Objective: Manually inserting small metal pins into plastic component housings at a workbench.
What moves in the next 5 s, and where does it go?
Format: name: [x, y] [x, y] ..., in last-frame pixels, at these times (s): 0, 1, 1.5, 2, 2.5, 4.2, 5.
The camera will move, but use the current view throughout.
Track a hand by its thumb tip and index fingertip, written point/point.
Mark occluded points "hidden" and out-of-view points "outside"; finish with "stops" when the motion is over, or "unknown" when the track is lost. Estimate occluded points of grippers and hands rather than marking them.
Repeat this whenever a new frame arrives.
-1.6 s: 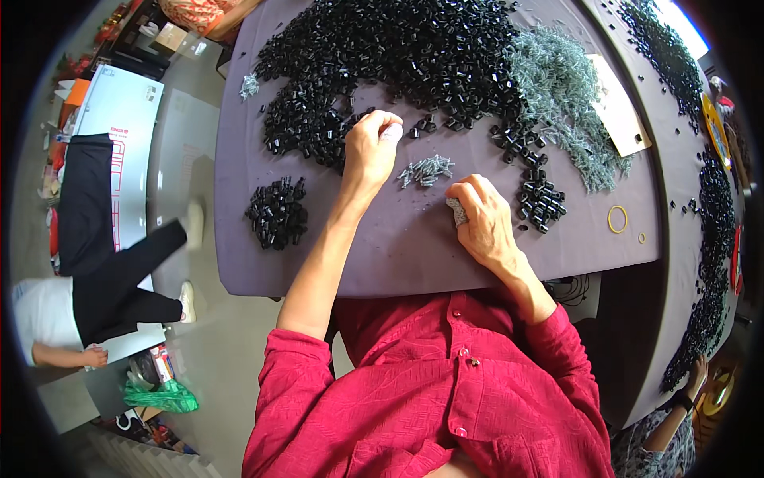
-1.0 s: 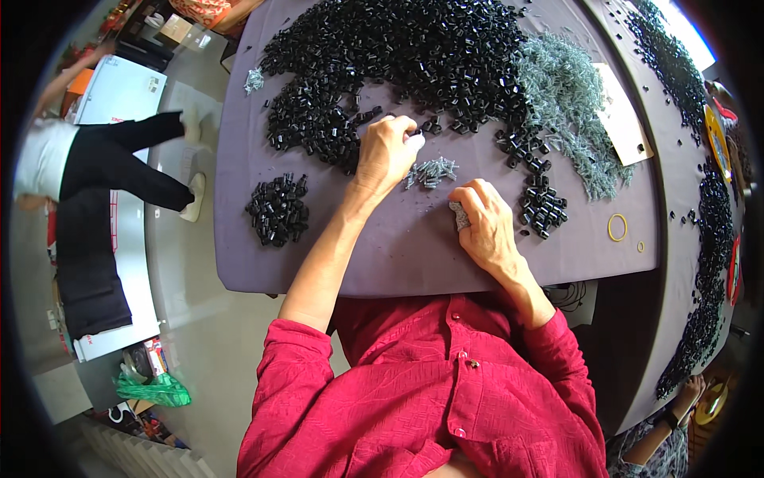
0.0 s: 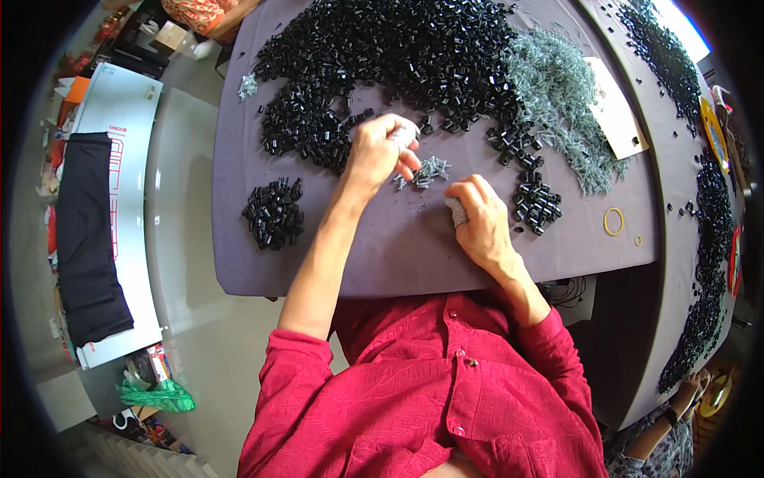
left hand: [408, 126]/[416, 136] [419, 198]/[428, 194] [421, 199]/[430, 195] [420, 200]/[426, 194] [417, 201]/[424, 197] [418, 206]/[424, 195] [427, 216]/[429, 210]
right hand: [462, 207]/[454, 192] [448, 205]/[442, 194] [449, 212]/[443, 199] [443, 219]/[445, 208] [444, 212]/[439, 199] [437, 202]/[428, 190] [444, 227]/[437, 213]

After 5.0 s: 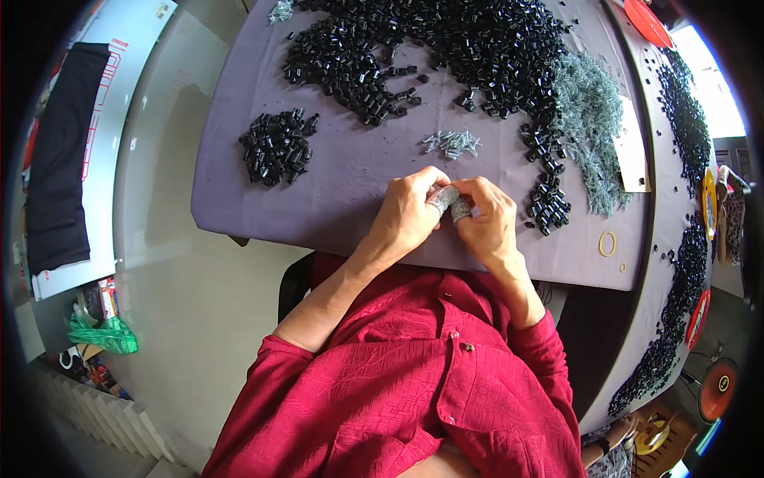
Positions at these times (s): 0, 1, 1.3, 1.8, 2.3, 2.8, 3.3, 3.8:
left hand: [443, 189]/[446, 184] [444, 191]/[448, 196] [445, 193]/[450, 193] [333, 140]/[330, 144] [318, 142]/[311, 142] [422, 155]/[418, 150] [443, 165]/[445, 157] [453, 156]/[467, 146]
right hand: [457, 204]/[456, 189] [464, 201]/[459, 190] [466, 201]/[462, 192] [462, 200]/[457, 185] [481, 167]/[479, 153] [476, 169]/[479, 156] [487, 173]/[486, 152] [484, 170]/[481, 155]

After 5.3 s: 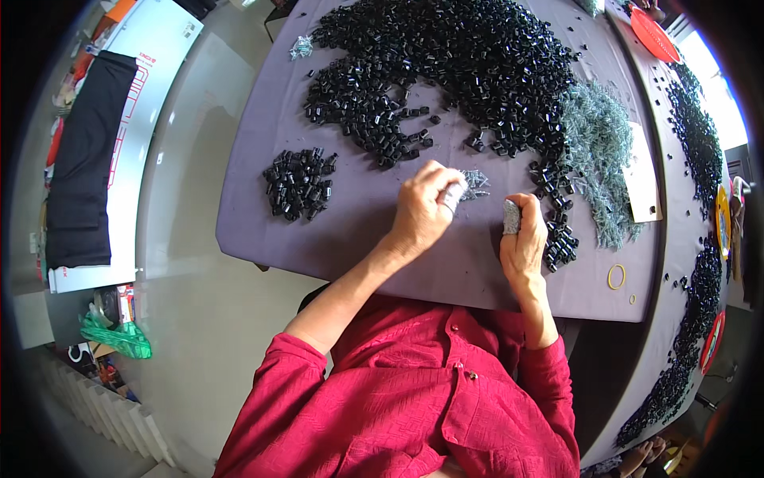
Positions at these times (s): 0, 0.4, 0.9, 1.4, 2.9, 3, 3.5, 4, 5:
small black plastic housing: hidden hidden hidden hidden hidden hidden hidden [474, 205] [466, 220]
left hand: [458, 182]/[459, 178] [444, 108]/[440, 103] [452, 123]/[452, 118] [451, 129]/[453, 122] [432, 119]/[436, 111] [433, 119]/[434, 112] [429, 116]/[435, 113] [464, 198]/[473, 195] [457, 214]/[467, 209]
right hand: [514, 215]/[513, 201] [511, 222]/[511, 202] [510, 220]/[508, 199] [503, 226]/[500, 204] unknown

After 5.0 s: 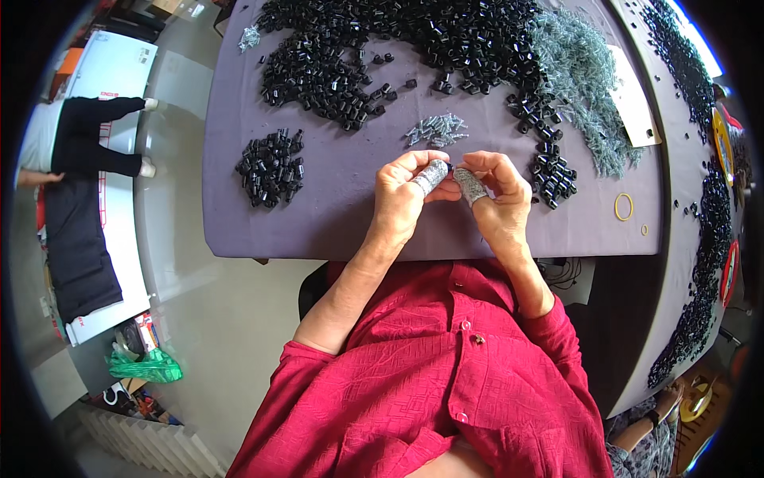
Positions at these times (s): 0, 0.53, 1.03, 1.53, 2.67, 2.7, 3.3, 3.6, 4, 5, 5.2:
small black plastic housing: [449, 168] [424, 166] [402, 164] [402, 153] [434, 166] [433, 167] hidden hidden hidden hidden hidden
left hand: [437, 164]/[447, 157] [441, 168]/[449, 164] [390, 164]/[397, 157] [389, 156]/[396, 146] [421, 170]/[428, 160] [422, 171]/[428, 160] [432, 177]/[436, 160] [452, 186]/[456, 180] [455, 181]/[460, 180] [453, 182]/[454, 189] [451, 181]/[453, 190]
right hand: [461, 177]/[466, 160] [468, 190]/[461, 165] [426, 176]/[417, 159] [415, 96]/[400, 87] [447, 171]/[445, 158] [446, 171]/[444, 159] [455, 187]/[446, 165] [469, 200]/[460, 179] [482, 193]/[464, 172] [479, 198]/[464, 180] [472, 196]/[463, 182]

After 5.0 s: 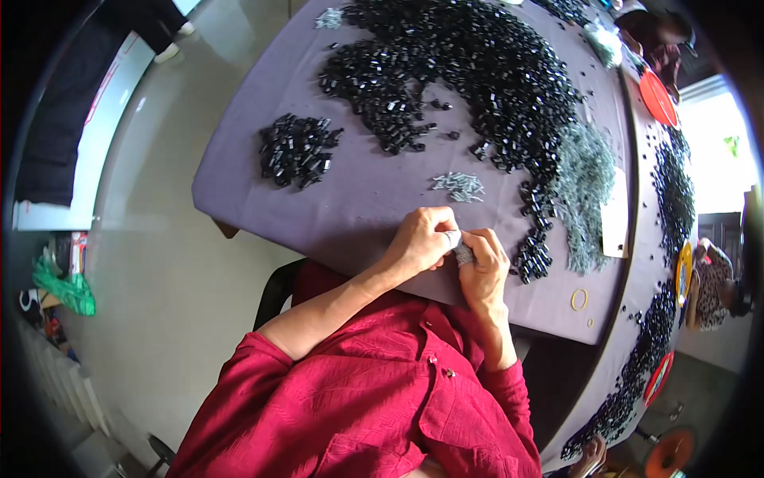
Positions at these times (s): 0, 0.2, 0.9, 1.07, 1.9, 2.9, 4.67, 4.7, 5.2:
left hand: [455, 233]/[453, 240] [452, 232]/[452, 240] [455, 236]/[459, 228] [393, 193]/[396, 186] [394, 174]/[399, 164] [466, 201]/[464, 201] [451, 213]/[460, 209] stops
right hand: [467, 254]/[463, 235] [462, 251]/[461, 237] [469, 250]/[468, 241] [472, 253]/[465, 229] [486, 211]/[484, 200] [485, 225]/[487, 208] [469, 230]/[477, 218] stops

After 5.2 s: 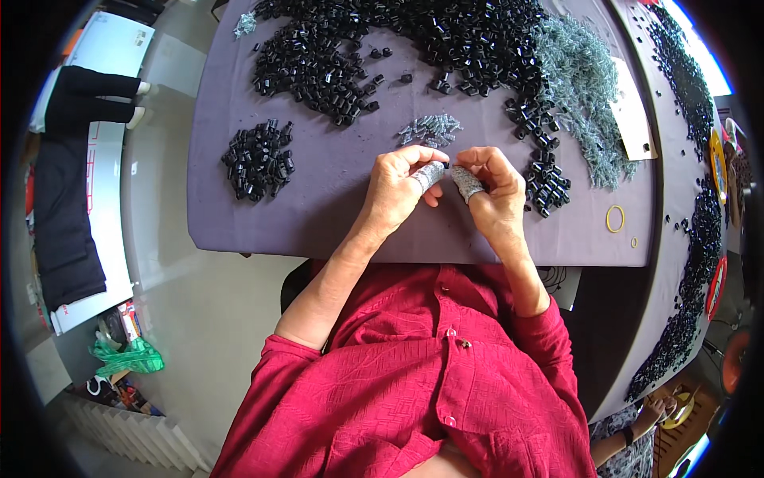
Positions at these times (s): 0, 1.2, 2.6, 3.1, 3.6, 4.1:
left hand: [436, 166]/[447, 159] [433, 166]/[440, 156] [428, 165]/[441, 155] [442, 188]/[447, 183] [447, 186]/[447, 185] [441, 186]/[441, 184]
right hand: [459, 174]/[461, 159] [432, 86]/[418, 76] [460, 177]/[446, 156] [463, 200]/[454, 180] [466, 197]/[455, 176] [467, 194]/[453, 173]

